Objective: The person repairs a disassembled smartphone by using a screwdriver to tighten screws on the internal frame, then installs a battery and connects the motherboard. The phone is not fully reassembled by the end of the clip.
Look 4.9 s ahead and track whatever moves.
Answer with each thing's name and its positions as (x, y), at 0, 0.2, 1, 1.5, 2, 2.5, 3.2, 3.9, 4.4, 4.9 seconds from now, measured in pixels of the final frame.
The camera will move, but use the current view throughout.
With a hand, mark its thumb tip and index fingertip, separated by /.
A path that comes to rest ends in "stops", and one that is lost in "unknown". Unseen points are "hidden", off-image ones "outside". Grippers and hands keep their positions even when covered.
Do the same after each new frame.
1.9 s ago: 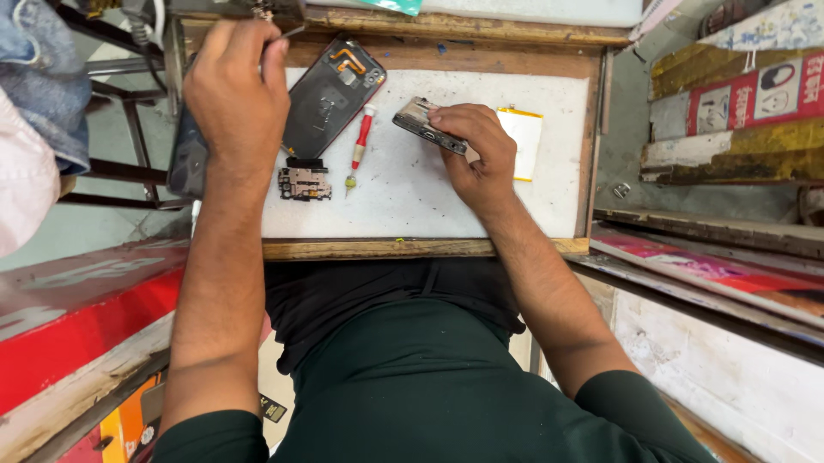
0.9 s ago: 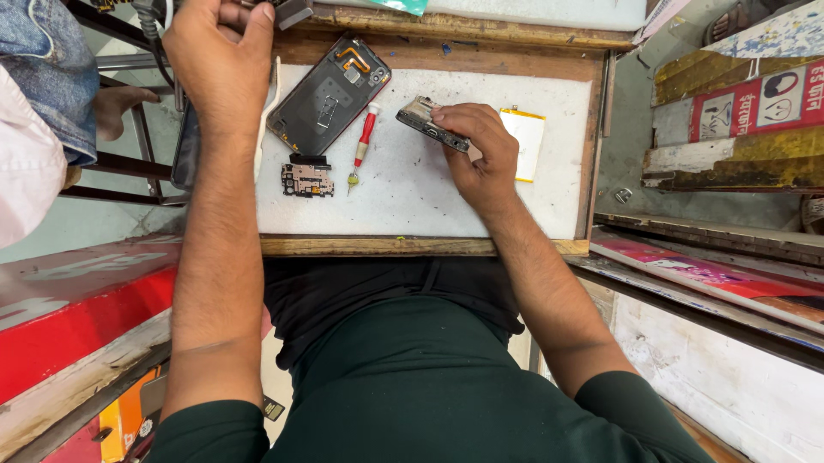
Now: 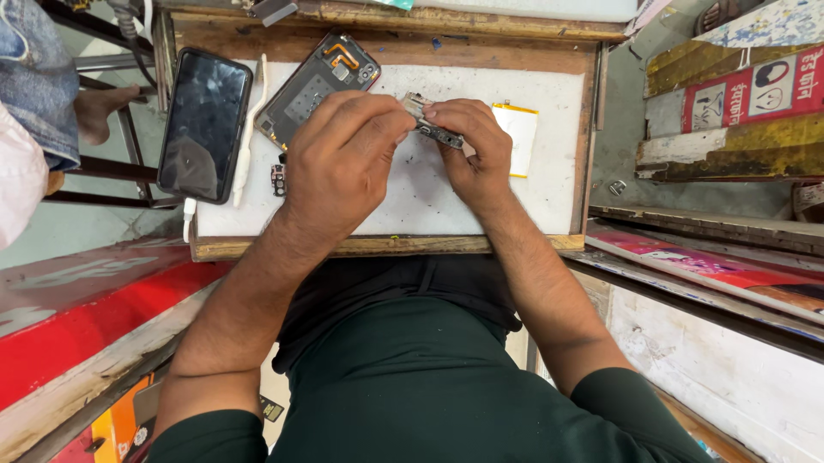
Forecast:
phone internal frame with motherboard: (431, 122) (430, 123) (431, 124) (444, 129) (441, 127) (441, 128) (454, 135) (452, 127) (454, 121) (458, 119)
left hand: (399, 130)/(404, 118) (399, 130)/(406, 118) (410, 136)/(417, 118) (411, 125)/(426, 107) (405, 124)/(417, 109) (404, 123)/(419, 106) (426, 138)/(431, 108) (417, 119)/(432, 106) (416, 113)/(424, 102) (424, 103)/(438, 97)
right hand: (432, 130)/(432, 118) (430, 131)/(430, 119) (432, 131)/(430, 120) (432, 125)/(434, 113) (434, 126)/(433, 114) (433, 126)/(434, 115) (440, 126)/(438, 115) (437, 118)/(435, 102) stops

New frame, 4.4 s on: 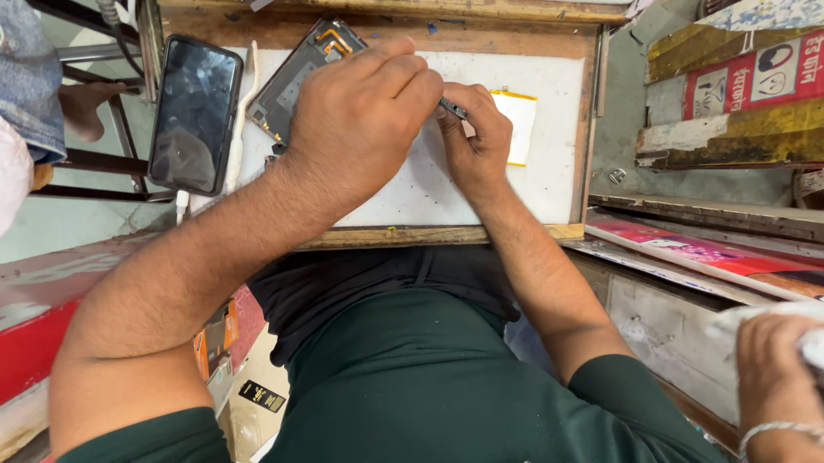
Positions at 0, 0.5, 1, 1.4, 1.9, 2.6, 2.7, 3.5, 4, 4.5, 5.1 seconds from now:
phone internal frame with motherboard: (451, 108) (456, 106) (462, 108) (459, 105) (464, 108) (459, 110) (461, 109) (453, 109) (459, 117) (458, 117) (432, 113)
left hand: (412, 99)/(420, 87) (420, 89)/(434, 82) (429, 96)/(432, 93) (431, 85)/(439, 84) (429, 103)/(425, 86) (423, 97)/(435, 90) (425, 94)/(436, 91) (423, 99)/(427, 87) (421, 112)/(432, 93) (414, 116)/(433, 102) (383, 100)/(389, 89)
right hand: (432, 101)/(433, 84) (436, 101)/(437, 85) (438, 101)/(441, 83) (438, 98)/(440, 81) (441, 101)/(440, 80) (444, 112)/(442, 96) (444, 110)/(443, 94) (439, 109)/(438, 95) (439, 114)/(437, 101) (440, 116)/(435, 100) (440, 118)/(435, 112)

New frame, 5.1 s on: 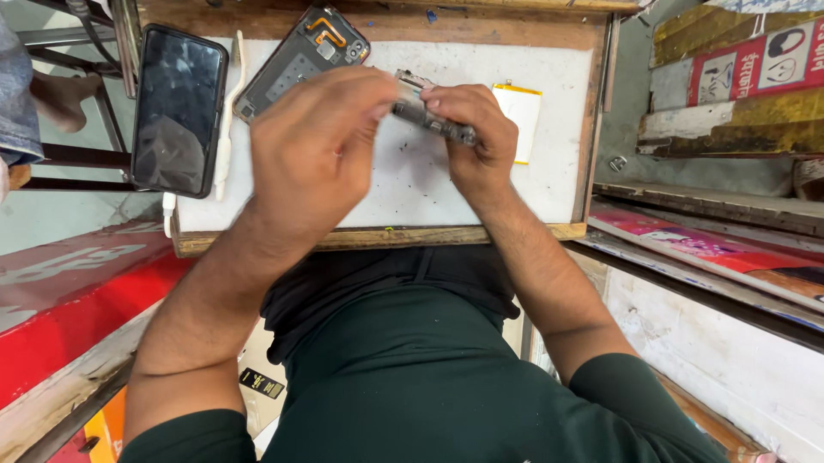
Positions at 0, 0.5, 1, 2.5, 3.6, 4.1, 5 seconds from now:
phone internal frame with motherboard: (431, 111) (429, 118) (428, 118) (399, 121) stops
silver battery with yellow edges: (521, 123) (521, 123) (521, 123) (521, 123) (434, 149) (421, 157) (449, 163)
left hand: (380, 100)/(387, 89) outside/(223, 2) unknown
right hand: (439, 113)/(435, 108) (423, 131)/(430, 122) (430, 120)/(432, 116) (611, 94)/(563, 107) (439, 162)/(433, 124) (417, 172)/(413, 135) (434, 149)/(429, 108)

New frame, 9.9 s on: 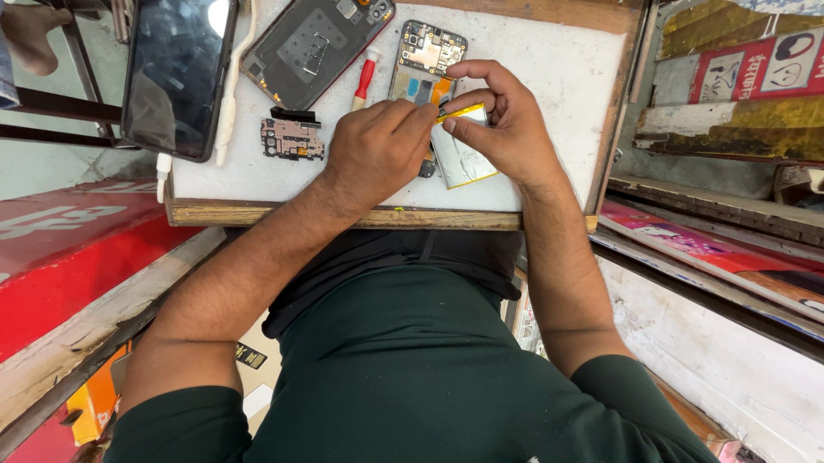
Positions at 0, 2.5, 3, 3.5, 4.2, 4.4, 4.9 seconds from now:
silver battery with yellow edges: (463, 147) (488, 146) stops
small red screwdriver: (362, 93) (362, 93) (362, 93) (362, 93) (420, 52) (502, 34) (555, 65)
right hand: (445, 127)/(452, 74) (176, 457)/(161, 403) (309, 433)/(279, 412) (234, 395)/(180, 395) (225, 402)/(161, 407) (249, 391)/(185, 400) (235, 378)/(200, 379)

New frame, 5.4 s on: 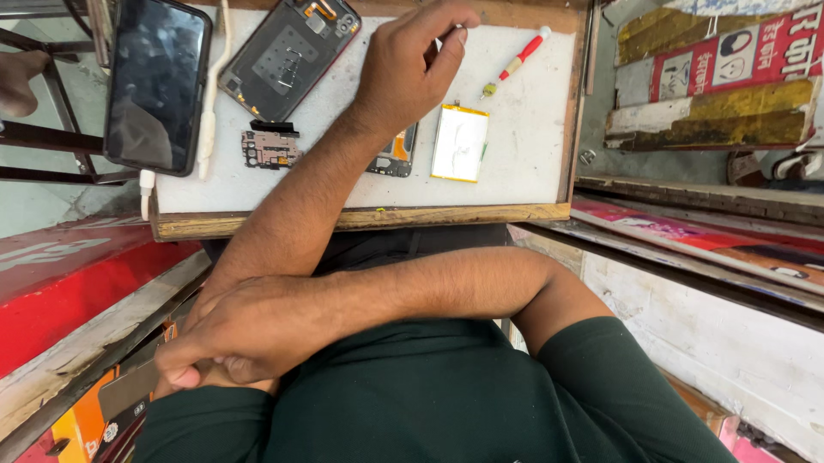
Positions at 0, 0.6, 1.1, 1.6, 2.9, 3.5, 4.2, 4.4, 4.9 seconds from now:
phone internal frame with motherboard: (399, 144) (399, 144) (393, 118) stops
silver battery with yellow edges: (460, 143) (460, 143) (457, 141) (439, 171) (400, 106) (404, 112) (416, 118) (406, 129) (407, 127)
left hand: (459, 30)/(469, 19) (363, 51)/(368, 41) (396, 199)/(390, 167) (402, 189)/(415, 164) (371, 107)/(383, 91) (385, 122)/(385, 104) (386, 133)/(392, 115) (379, 123)/(390, 119) (398, 141)/(394, 123)
right hand: (211, 387)/(193, 383) (386, 239)/(365, 228) (451, 169)/(468, 111) (460, 157)/(484, 115) (427, 89)/(425, 53) (424, 99)/(423, 65) (425, 103)/(435, 94) (417, 114)/(428, 102) (416, 117)/(426, 102)

